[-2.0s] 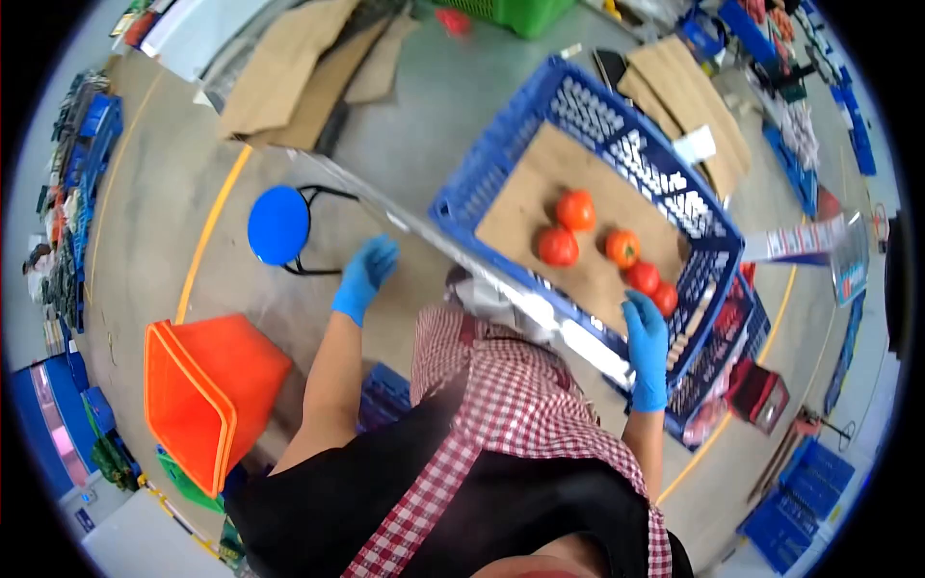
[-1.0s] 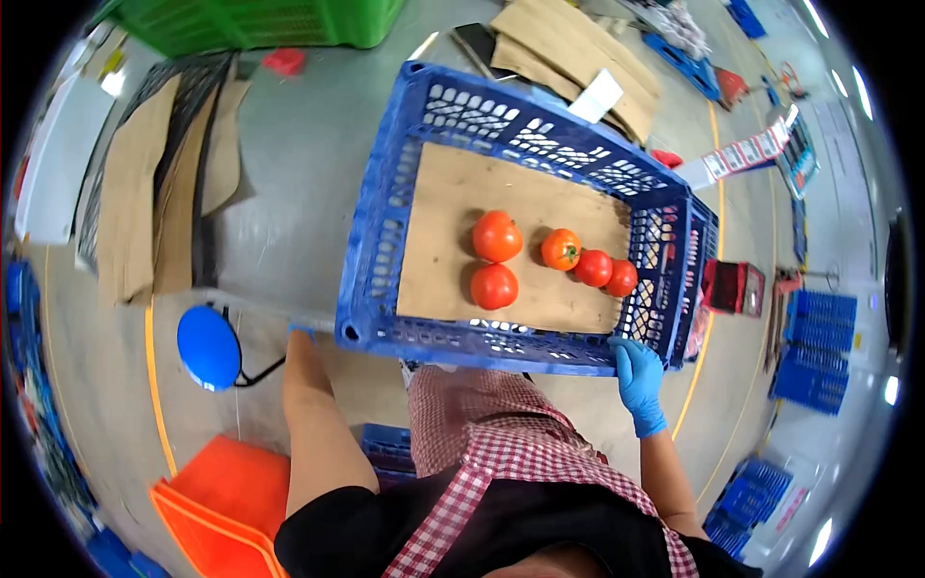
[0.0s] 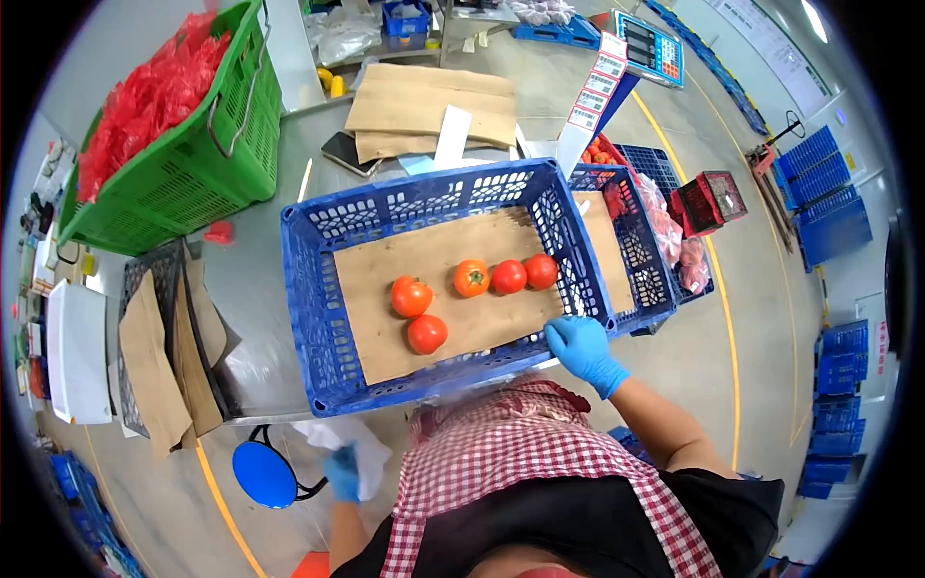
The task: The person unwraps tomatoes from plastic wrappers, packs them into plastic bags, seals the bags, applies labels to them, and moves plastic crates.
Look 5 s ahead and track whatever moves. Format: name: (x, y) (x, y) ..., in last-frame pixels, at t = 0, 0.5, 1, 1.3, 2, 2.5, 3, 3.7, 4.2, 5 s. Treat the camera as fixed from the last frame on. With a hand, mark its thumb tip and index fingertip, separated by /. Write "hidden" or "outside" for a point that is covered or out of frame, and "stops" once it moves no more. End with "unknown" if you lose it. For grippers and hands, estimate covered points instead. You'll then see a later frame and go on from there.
clear plastic bag: (351, 448) (377, 359) (519, 281) (512, 240) (402, 265) (413, 234) (348, 298) (510, 269) (450, 263) (437, 269)
tomato: (410, 296) (410, 296) (410, 296) (410, 296) (410, 296) (410, 296) (410, 296) (410, 296) (410, 296) (395, 314)
orange-red tomato with stem: (470, 277) (470, 277) (470, 277) (470, 277) (470, 277) (470, 277) (466, 277) (523, 303) (482, 252) (482, 252)
tomato: (507, 276) (507, 276) (507, 276) (507, 276) (507, 276) (507, 276) (499, 275) (483, 272) (451, 264) (451, 264)
tomato: (541, 272) (541, 272) (541, 272) (541, 272) (541, 272) (541, 272) (541, 272) (541, 272) (541, 272) (502, 255)
left hand: (351, 445)/(350, 456) (473, 390)/(444, 389) (536, 304)/(486, 210) (476, 262)/(483, 260) (456, 273)/(434, 280) (396, 246)/(340, 191) (273, 294)/(260, 281) (436, 265)/(423, 244) (373, 225)/(377, 215) (440, 294)/(428, 283)
right hand: (552, 330)/(558, 335) (488, 372)/(430, 314) (543, 308)/(497, 228) (533, 215)/(497, 126) (446, 267)/(435, 272) (461, 159)/(446, 178) (486, 304)/(459, 272) (507, 259)/(486, 280) (564, 221)/(565, 218) (517, 213)/(475, 241)

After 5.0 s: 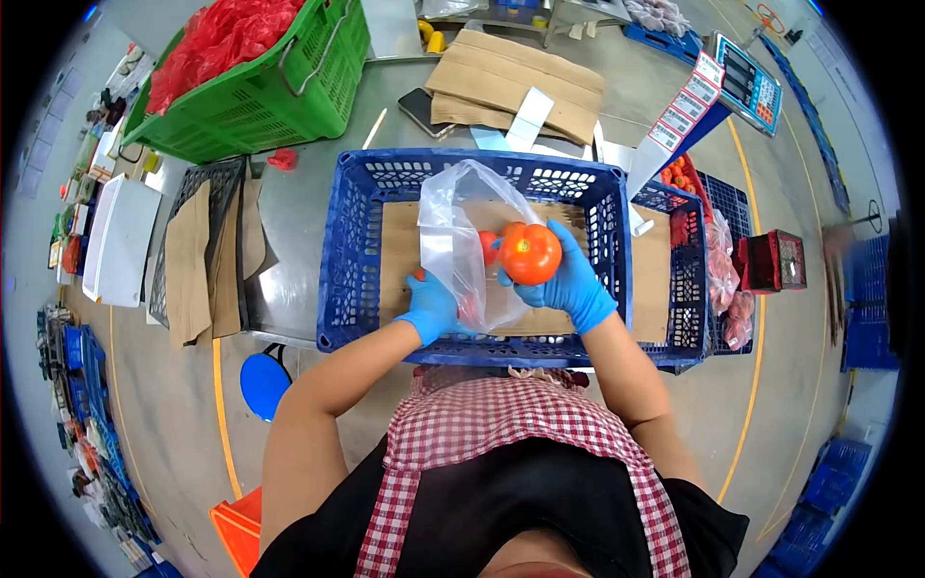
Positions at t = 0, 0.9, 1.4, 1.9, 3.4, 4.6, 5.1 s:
blue plastic crate with cardboard liner: (477, 260) (477, 260) (477, 260) (477, 260) (477, 260) (659, 312) (757, 471)
clear plastic bag: (474, 246) (499, 267) (502, 263) (495, 249) (664, 278) (666, 299) (666, 299)
tomato: (422, 277) (377, 296) (505, 251) (502, 244) hidden hidden hidden
tomato: (530, 253) (439, 325) (507, 259) (524, 271) hidden hidden hidden
left hand: (468, 271)/(463, 257) (443, 336)/(437, 291) (502, 256)/(504, 242) (505, 282)/(503, 234) (663, 269)/(663, 257) (472, 323)/(481, 290) (702, 407)/(707, 394)
right hand: (556, 216)/(508, 231) (524, 281)/(521, 247) (565, 274)/(565, 268) (559, 259)/(553, 264) (705, 307)/(701, 301) (731, 405)/(757, 362) (765, 526)/(780, 508)

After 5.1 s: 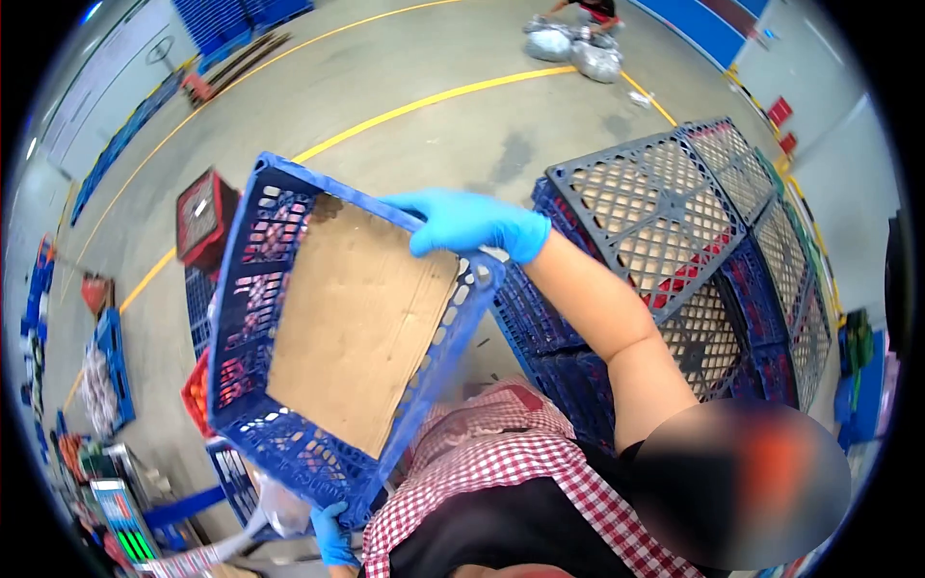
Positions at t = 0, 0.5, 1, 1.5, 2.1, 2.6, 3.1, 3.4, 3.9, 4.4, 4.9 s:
blue plastic crate with cardboard liner: (354, 332) (399, 214) (490, 226) stops
blue crate of wrapped tomatoes: hidden hidden (693, 352) (693, 352) (702, 367) (695, 360) (702, 362) (706, 366) (682, 398) (658, 417) (592, 543)
black lattice crate lid: hidden hidden (698, 349) (698, 349) (707, 362) (697, 355) (703, 356) (707, 359) (694, 392) (660, 404) (602, 510)
brown cardboard sheet: hidden hidden hidden hidden (695, 361) (695, 357) (703, 358) (704, 361) (674, 397) (664, 415) (602, 545)
left hand: (343, 506)/(331, 481) (351, 268)/(352, 264) (454, 260)/(453, 262) (456, 296)/(456, 301) (643, 391)/(633, 409) (649, 402)/(640, 410) (654, 401)/(646, 405) (646, 402)/(638, 405) (599, 413)/(597, 424) (604, 430)/(594, 435) outside
right hand: (423, 247)/(376, 210) (514, 206)/(509, 201) (526, 344)/(522, 343) (644, 463)/(642, 467) (672, 436)/(664, 445) (729, 364)/(723, 369) (734, 362)/(734, 365) (736, 371)/(738, 374) (716, 432)/(714, 435) (719, 368)/(710, 365) (682, 458)/(671, 447)

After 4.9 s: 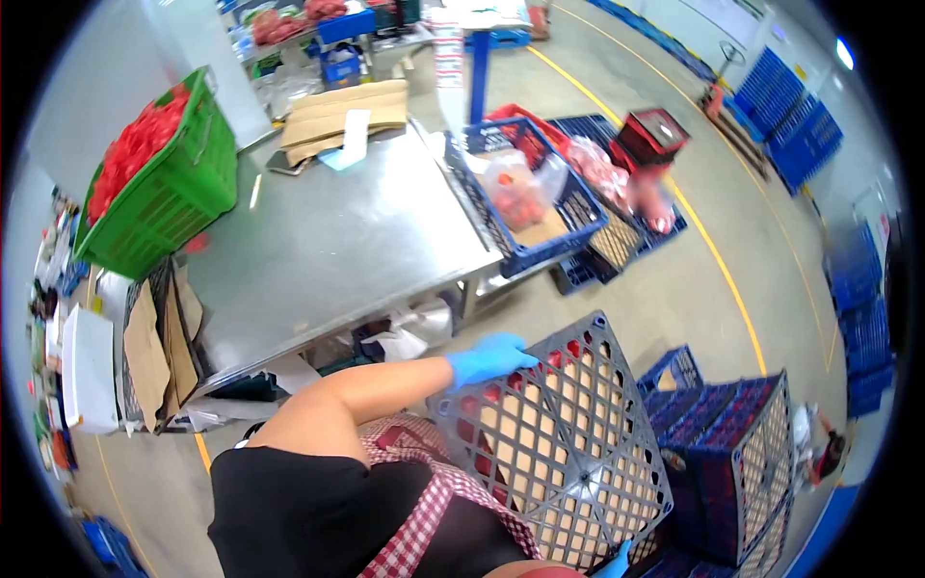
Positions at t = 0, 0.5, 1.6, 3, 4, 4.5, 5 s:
blue crate of wrapped tomatoes: (556, 462) (353, 297) (350, 223) stops
black lattice crate lid: (575, 470) (326, 281) (365, 157) (405, 139) (437, 124) (429, 121) (397, 136)
brown cardboard sheet: (569, 470) (352, 291) (335, 201) (344, 204) stops
left hand: (538, 361)/(522, 363) (233, 301)/(243, 306) (272, 280)/(280, 297) (386, 200)/(386, 214) (402, 199)/(401, 210) (394, 201)/(395, 211) (335, 204)/(338, 211)
right hand: (629, 535)/(618, 529) (475, 244)/(478, 254) (468, 192)/(458, 219) (467, 183)/(476, 204) (463, 169)/(476, 189) (446, 132)/(450, 146) (440, 137)/(441, 142)

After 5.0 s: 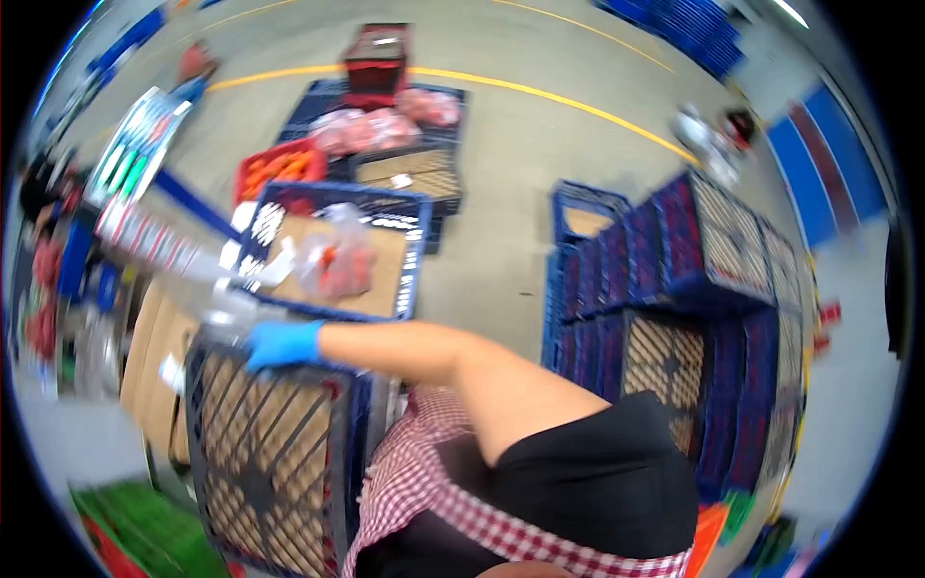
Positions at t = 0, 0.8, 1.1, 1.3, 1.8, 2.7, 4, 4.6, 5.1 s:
black lattice crate lid: (263, 474) (252, 513) (237, 530) (261, 504) (254, 512) outside outside stops
brown cardboard sheet: (266, 470) (266, 470) (266, 470) (266, 470) (266, 470) (269, 470) outside outside outside
tomato: hidden hidden hidden hidden hidden hidden (294, 554) (248, 544) (212, 533)
tomato: hidden hidden hidden hidden hidden hidden (320, 529) (318, 534) (323, 509)
red plastic wrappers: hidden hidden hidden hidden hidden hidden (315, 509) (267, 489) (310, 479)
red plastic wrappers: hidden hidden hidden hidden hidden hidden (320, 529) (322, 525) (329, 497)
left hand: (277, 494)/(284, 493) outside outside outside outside outside outside (324, 559)/(290, 546) (317, 524)/(313, 519)
right hand: (255, 370)/(257, 364) (188, 383)/(188, 378) (146, 447)/(148, 437) (218, 363)/(226, 363) (205, 358)/(215, 363) (262, 422)/(255, 394) (332, 513)/(291, 501) (257, 490)/(251, 465) (325, 482)/(297, 461)

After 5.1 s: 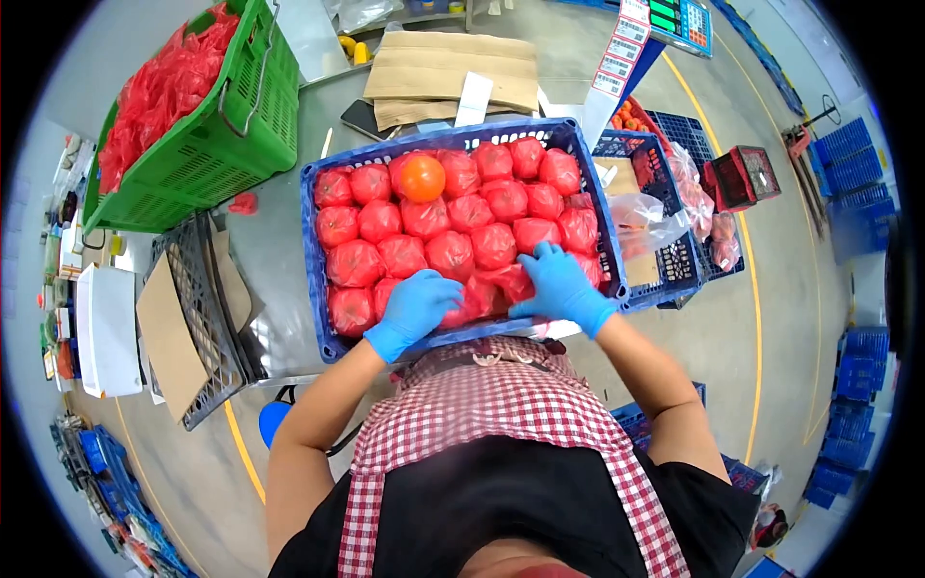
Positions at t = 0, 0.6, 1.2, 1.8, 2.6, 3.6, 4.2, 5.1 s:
red plastic wrappers: (513, 282) (550, 195) (491, 252) (563, 230) (584, 233) (638, 217) (607, 225) (604, 210)
red plastic wrappers: (465, 301) (412, 305) (359, 262) (434, 267) (367, 261) (326, 291) (339, 265) (339, 293)
left hand: (455, 301)/(458, 295) (419, 320)/(416, 281) (349, 221)/(342, 211) (449, 257)/(448, 239) (415, 281)/(405, 245) (373, 284)/(352, 237) (351, 248)/(351, 235) (315, 261)/(326, 255)
right hand: (520, 299)/(530, 263) (549, 189)/(549, 177) (501, 232)/(490, 215) (528, 259)/(517, 226) (520, 251)/(521, 218) (599, 206)/(611, 183) (575, 197)/(578, 192) (612, 181)/(612, 175)

